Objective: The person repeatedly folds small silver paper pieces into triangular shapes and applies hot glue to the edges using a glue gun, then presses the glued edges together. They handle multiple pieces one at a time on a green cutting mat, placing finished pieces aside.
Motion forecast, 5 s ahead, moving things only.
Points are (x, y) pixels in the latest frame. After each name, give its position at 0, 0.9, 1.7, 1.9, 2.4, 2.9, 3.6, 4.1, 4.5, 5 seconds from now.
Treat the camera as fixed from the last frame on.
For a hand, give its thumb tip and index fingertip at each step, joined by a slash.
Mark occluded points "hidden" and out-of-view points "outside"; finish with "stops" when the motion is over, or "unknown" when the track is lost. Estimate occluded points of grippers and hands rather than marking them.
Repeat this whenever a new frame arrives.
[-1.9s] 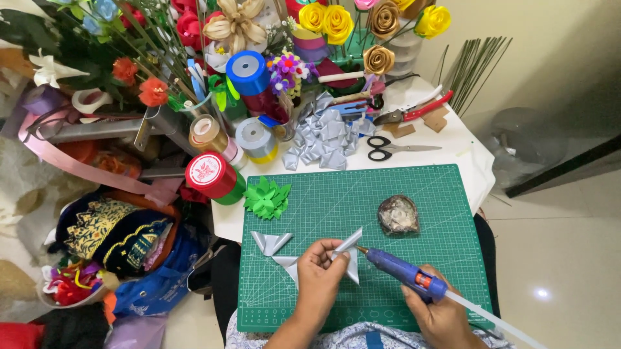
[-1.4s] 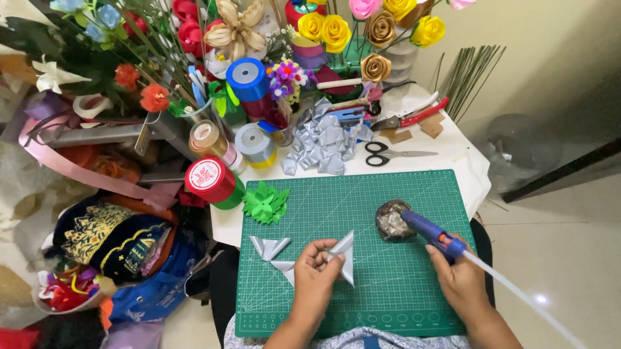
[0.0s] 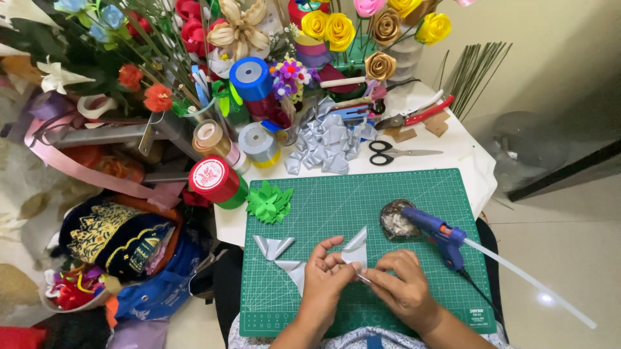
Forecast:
folded silver piece: (355, 253) (361, 256) (363, 256) (364, 259) (367, 266) (369, 278) (364, 284) (361, 281) (356, 273) (358, 275)
left hand: (357, 264)/(343, 240) (362, 265)/(346, 237) (361, 267)/(346, 241) (359, 273)/(347, 242) (368, 280)/(354, 243) (367, 272)/(349, 234) (362, 269)/(341, 235) (360, 266)/(337, 236) (365, 275)/(335, 231) (373, 279)/(338, 226)
right hand: (369, 279)/(365, 270) (370, 266)/(374, 275) (378, 261)/(369, 263) (384, 256)/(381, 237) (381, 257)/(383, 242) (377, 264)/(378, 247) (373, 275)/(373, 263) (377, 274)/(368, 265) (383, 271)/(376, 256) (370, 272)/(372, 278)

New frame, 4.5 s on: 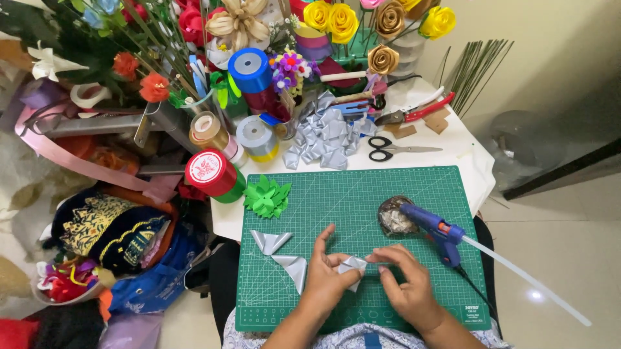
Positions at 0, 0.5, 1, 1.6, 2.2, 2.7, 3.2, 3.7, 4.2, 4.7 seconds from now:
folded silver piece: (353, 269) (356, 271) (355, 272) (356, 271) (316, 139) (293, 178) stops
folded silver piece: (270, 241) (270, 241) (270, 241) (270, 241) (270, 241) (270, 241) (270, 241) (285, 244) (376, 284) (371, 297)
left hand: (362, 271)/(333, 227) (371, 275)/(337, 221) (368, 276)/(345, 223) (365, 275)/(335, 222) (317, 141)/(314, 132) (289, 188)/(274, 162) (278, 244)/(255, 237) (281, 239)/(272, 243) (372, 289)/(360, 253) (369, 273)/(353, 240)
right hand: (381, 267)/(374, 252) (368, 268)/(369, 274) (368, 271)/(372, 278) (367, 270)/(370, 278) (377, 267)/(378, 271) (391, 262)/(394, 279) (373, 277)/(379, 278) (407, 266)/(424, 287) (370, 272)/(371, 252) (364, 284)/(366, 261)

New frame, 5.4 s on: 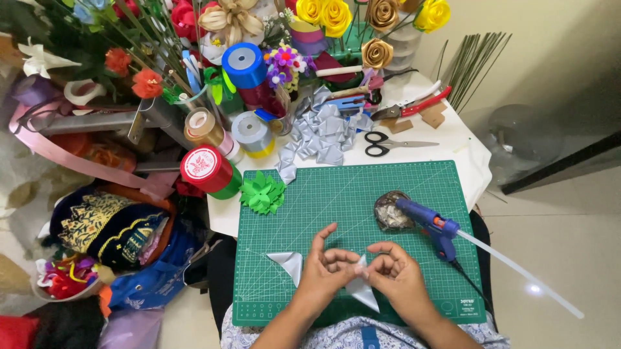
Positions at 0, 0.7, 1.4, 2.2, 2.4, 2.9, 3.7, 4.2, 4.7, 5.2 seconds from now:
blue hot glue gun: (429, 219) (431, 219) (401, 277) (397, 277) (397, 277) (400, 278) (394, 276) (388, 283) (387, 282) (418, 251)
folded silver piece: (361, 286) (344, 272) (336, 266) (336, 266) (336, 266) (334, 264) (335, 265) (330, 262) stops
left hand: (360, 267)/(335, 226) (345, 255)/(329, 227) (338, 246)/(313, 219) (337, 247)/(312, 220) (338, 247)/(312, 220) (334, 245)/(308, 220) (337, 246)/(310, 220) (330, 245)/(304, 219) stops
right hand: (361, 270)/(367, 252) (428, 245)/(446, 228) (401, 291)/(399, 277) (397, 288)/(399, 286) (397, 288)/(400, 286) (400, 290)/(399, 283) (396, 288)/(402, 289) (392, 298)/(394, 295) (391, 296)/(394, 294) (415, 264)/(419, 261)

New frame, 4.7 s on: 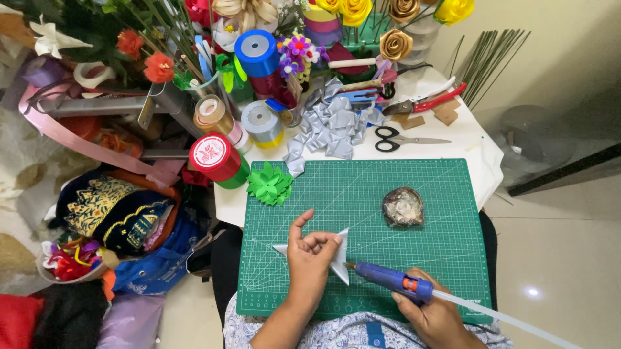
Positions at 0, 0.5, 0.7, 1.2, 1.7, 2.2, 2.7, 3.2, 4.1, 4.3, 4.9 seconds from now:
blue hot glue gun: (394, 279) (428, 249) (438, 222) (430, 218) stops
folded silver piece: (340, 257) (339, 256) (340, 256) (340, 254) (351, 260) (360, 251) (358, 246) (360, 244) (363, 250) stops
left hand: (339, 239)/(312, 213) (337, 238)/(312, 212) (338, 238)/(314, 213) (337, 235)/(313, 211) (347, 239)/(324, 216) (362, 259)/(341, 228) (361, 257)/(332, 220) (363, 257)/(334, 220) (367, 267)/(345, 221) (359, 264)/(344, 222) (360, 267)/(347, 226)
right hand: (396, 293)/(399, 291) (422, 263)/(426, 259) (435, 235)/(440, 231) (445, 269)/(457, 276) (361, 281)/(359, 274) (378, 277)/(373, 268) (372, 270)/(372, 263) (371, 259)/(374, 264) (371, 264)/(373, 266) (370, 261)/(367, 265) (375, 255)/(369, 258)

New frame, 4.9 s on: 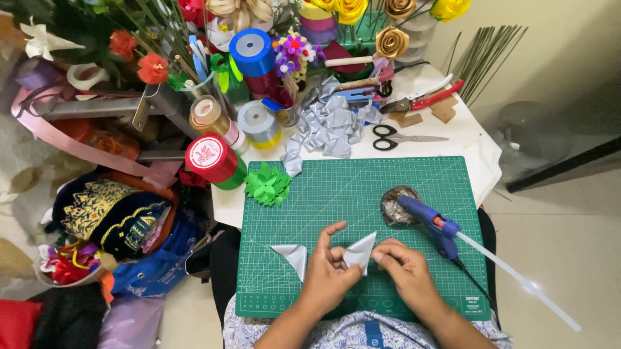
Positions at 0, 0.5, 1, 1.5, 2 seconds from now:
folded silver piece: (360, 252) (367, 262) (365, 276) stops

